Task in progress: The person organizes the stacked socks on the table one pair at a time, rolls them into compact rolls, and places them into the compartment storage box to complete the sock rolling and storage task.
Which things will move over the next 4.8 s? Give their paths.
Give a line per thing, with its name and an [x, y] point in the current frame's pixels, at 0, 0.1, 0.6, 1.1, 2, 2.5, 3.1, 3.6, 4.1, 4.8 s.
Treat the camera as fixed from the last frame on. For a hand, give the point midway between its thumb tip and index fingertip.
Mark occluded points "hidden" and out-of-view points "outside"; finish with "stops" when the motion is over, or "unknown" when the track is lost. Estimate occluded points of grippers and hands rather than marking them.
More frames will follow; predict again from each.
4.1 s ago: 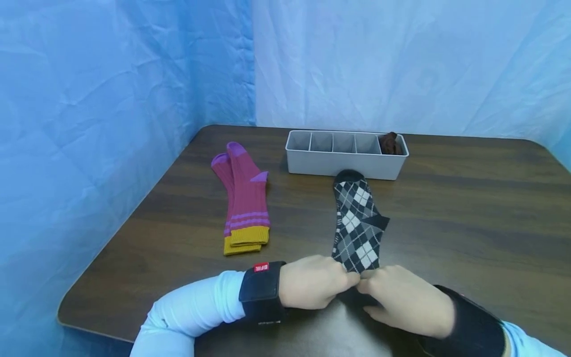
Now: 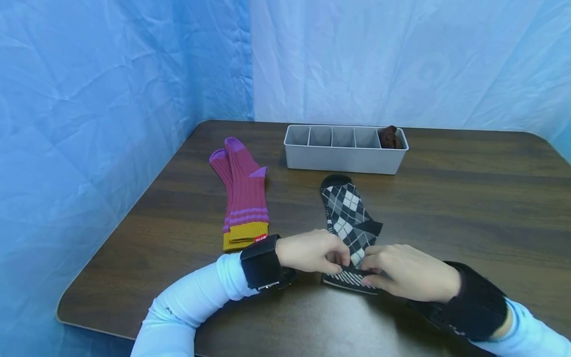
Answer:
black and gray argyle sock pair: [351, 228] [350, 228] [352, 227] [351, 227] [350, 230] [350, 230] [350, 236] [352, 238] [351, 237] [349, 242]
right hand: [360, 282] [358, 278] [358, 274] [360, 278] [356, 263] [356, 260] [354, 270] stops

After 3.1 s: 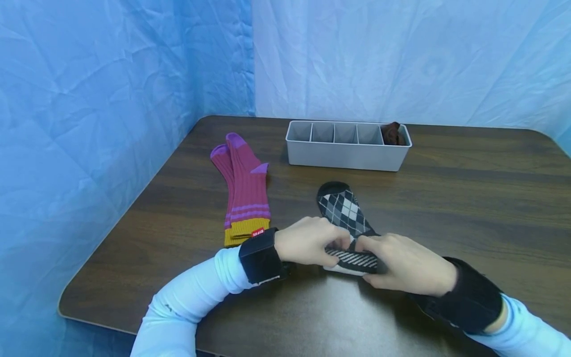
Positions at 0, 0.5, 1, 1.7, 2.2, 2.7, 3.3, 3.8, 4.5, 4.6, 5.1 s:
black and gray argyle sock pair: [352, 233] [354, 235] [354, 234] [352, 239] [355, 242] [353, 245] [349, 251] stops

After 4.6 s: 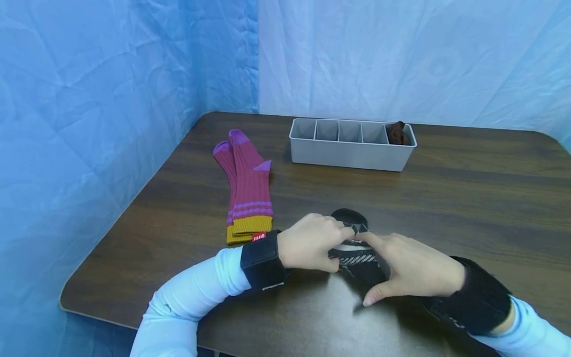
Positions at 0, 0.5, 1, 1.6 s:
black and gray argyle sock pair: [356, 253] [355, 250] [350, 248] [344, 244]
left hand: [343, 251] [340, 248] [338, 246] [334, 238]
right hand: [354, 263] [357, 259] [361, 255] [354, 243]

